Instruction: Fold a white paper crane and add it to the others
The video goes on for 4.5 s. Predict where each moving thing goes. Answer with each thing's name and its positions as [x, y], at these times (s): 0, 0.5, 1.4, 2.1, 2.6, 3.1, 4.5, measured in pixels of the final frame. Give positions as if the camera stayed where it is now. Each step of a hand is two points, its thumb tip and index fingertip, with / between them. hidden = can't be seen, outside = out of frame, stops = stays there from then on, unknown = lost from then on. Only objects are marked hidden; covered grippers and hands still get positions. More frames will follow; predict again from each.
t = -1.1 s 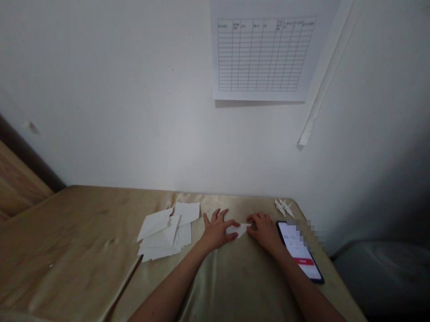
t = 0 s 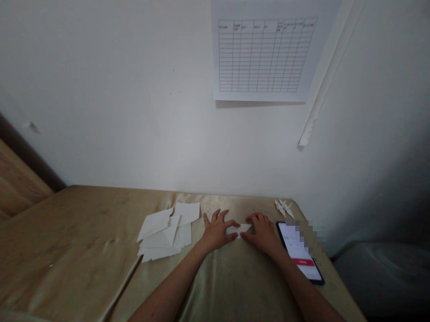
right hand: [245, 233]/[247, 222] [251, 228]/[248, 222] [255, 224]/[248, 221] [254, 224]/[247, 222] [247, 233]/[245, 222] [243, 238]/[245, 222] [245, 229]/[246, 222]

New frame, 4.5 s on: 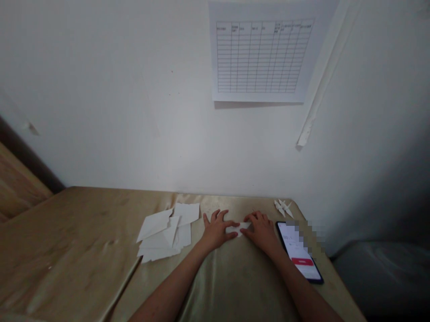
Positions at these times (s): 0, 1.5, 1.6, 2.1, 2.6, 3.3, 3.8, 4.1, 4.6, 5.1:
white folded origami paper: [239, 229] [236, 228] [236, 228] [236, 224] [235, 231] [236, 233] [234, 228] [230, 222] [233, 224] [235, 224]
left hand: [237, 236]/[238, 225] [234, 240]/[234, 226] [235, 238]/[234, 227] [231, 219]/[230, 221] [229, 230]/[233, 219] [232, 231]/[235, 229] [232, 231]/[236, 221] [230, 226]/[232, 217] [227, 229]/[232, 221] [232, 233]/[235, 226]
right hand: [244, 229]/[245, 222] [242, 234]/[241, 226] [242, 232]/[241, 226] [249, 221]/[244, 221] [247, 227]/[244, 223] [248, 224]/[250, 222] [248, 221]/[249, 219] [247, 223]/[246, 218] [246, 225]/[244, 221] [242, 228]/[240, 230]

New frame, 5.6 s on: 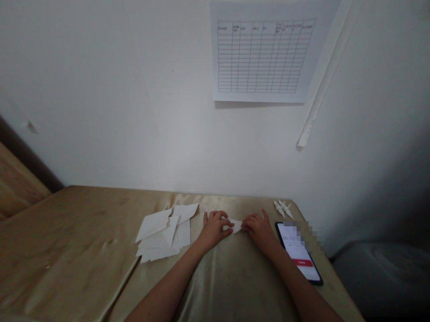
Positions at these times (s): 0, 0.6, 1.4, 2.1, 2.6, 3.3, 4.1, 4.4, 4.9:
right hand: [246, 226]/[241, 229] [242, 226]/[242, 227] [241, 224]/[241, 227] [241, 224]/[242, 226] [242, 224]/[242, 225] [241, 225]/[242, 224] [243, 230]/[245, 223] stops

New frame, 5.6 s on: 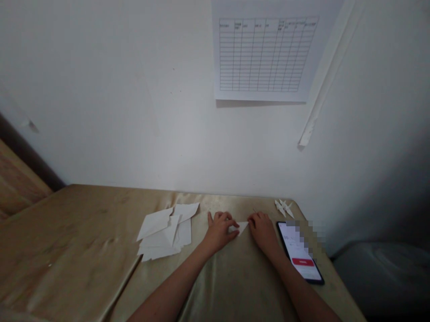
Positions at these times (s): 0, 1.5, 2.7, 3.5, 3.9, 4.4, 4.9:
right hand: [251, 221]/[249, 221] [242, 236]/[246, 222] [249, 223]/[247, 221] [252, 219]/[249, 220] [250, 222]/[248, 220] [242, 234]/[245, 221] [244, 231]/[246, 221]

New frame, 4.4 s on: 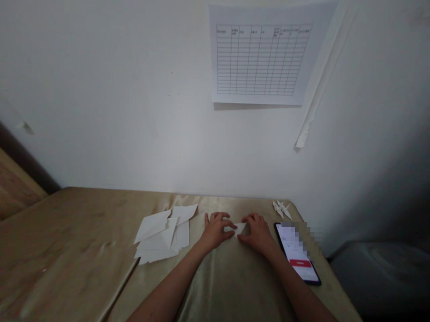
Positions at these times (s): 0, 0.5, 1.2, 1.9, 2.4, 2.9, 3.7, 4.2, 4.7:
white folded origami paper: [238, 228] [236, 228] [236, 229] [236, 230] [240, 218] [237, 220] [237, 225] stops
left hand: [234, 235]/[236, 229] [233, 235]/[235, 224] [225, 223]/[230, 223] [230, 231]/[231, 224] [231, 226]/[230, 220] [234, 226]/[235, 219] [237, 230]/[234, 220] [236, 228]/[235, 218] [233, 229]/[237, 218]
right hand: [240, 236]/[243, 222] [242, 232]/[244, 222] [250, 223]/[245, 223] [242, 229]/[240, 223] [247, 220]/[247, 221] [240, 224]/[238, 224] [241, 227]/[240, 228] [242, 225]/[241, 221] [245, 226]/[239, 218]

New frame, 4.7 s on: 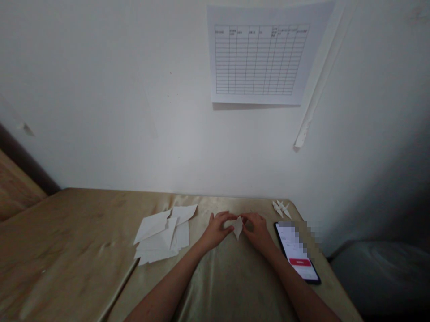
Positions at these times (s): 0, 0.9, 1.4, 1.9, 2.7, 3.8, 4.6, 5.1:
left hand: [232, 229]/[237, 218] [228, 233]/[234, 228] [234, 232]/[238, 226] [236, 233]/[238, 225] [236, 234]/[237, 224] [232, 234]/[235, 226] [230, 230]/[228, 230] [234, 231]/[237, 223]
right hand: [244, 226]/[239, 218] [241, 231]/[237, 230] [241, 230]/[239, 229] [244, 228]/[240, 227] [244, 229]/[240, 226] [240, 230]/[237, 226] stops

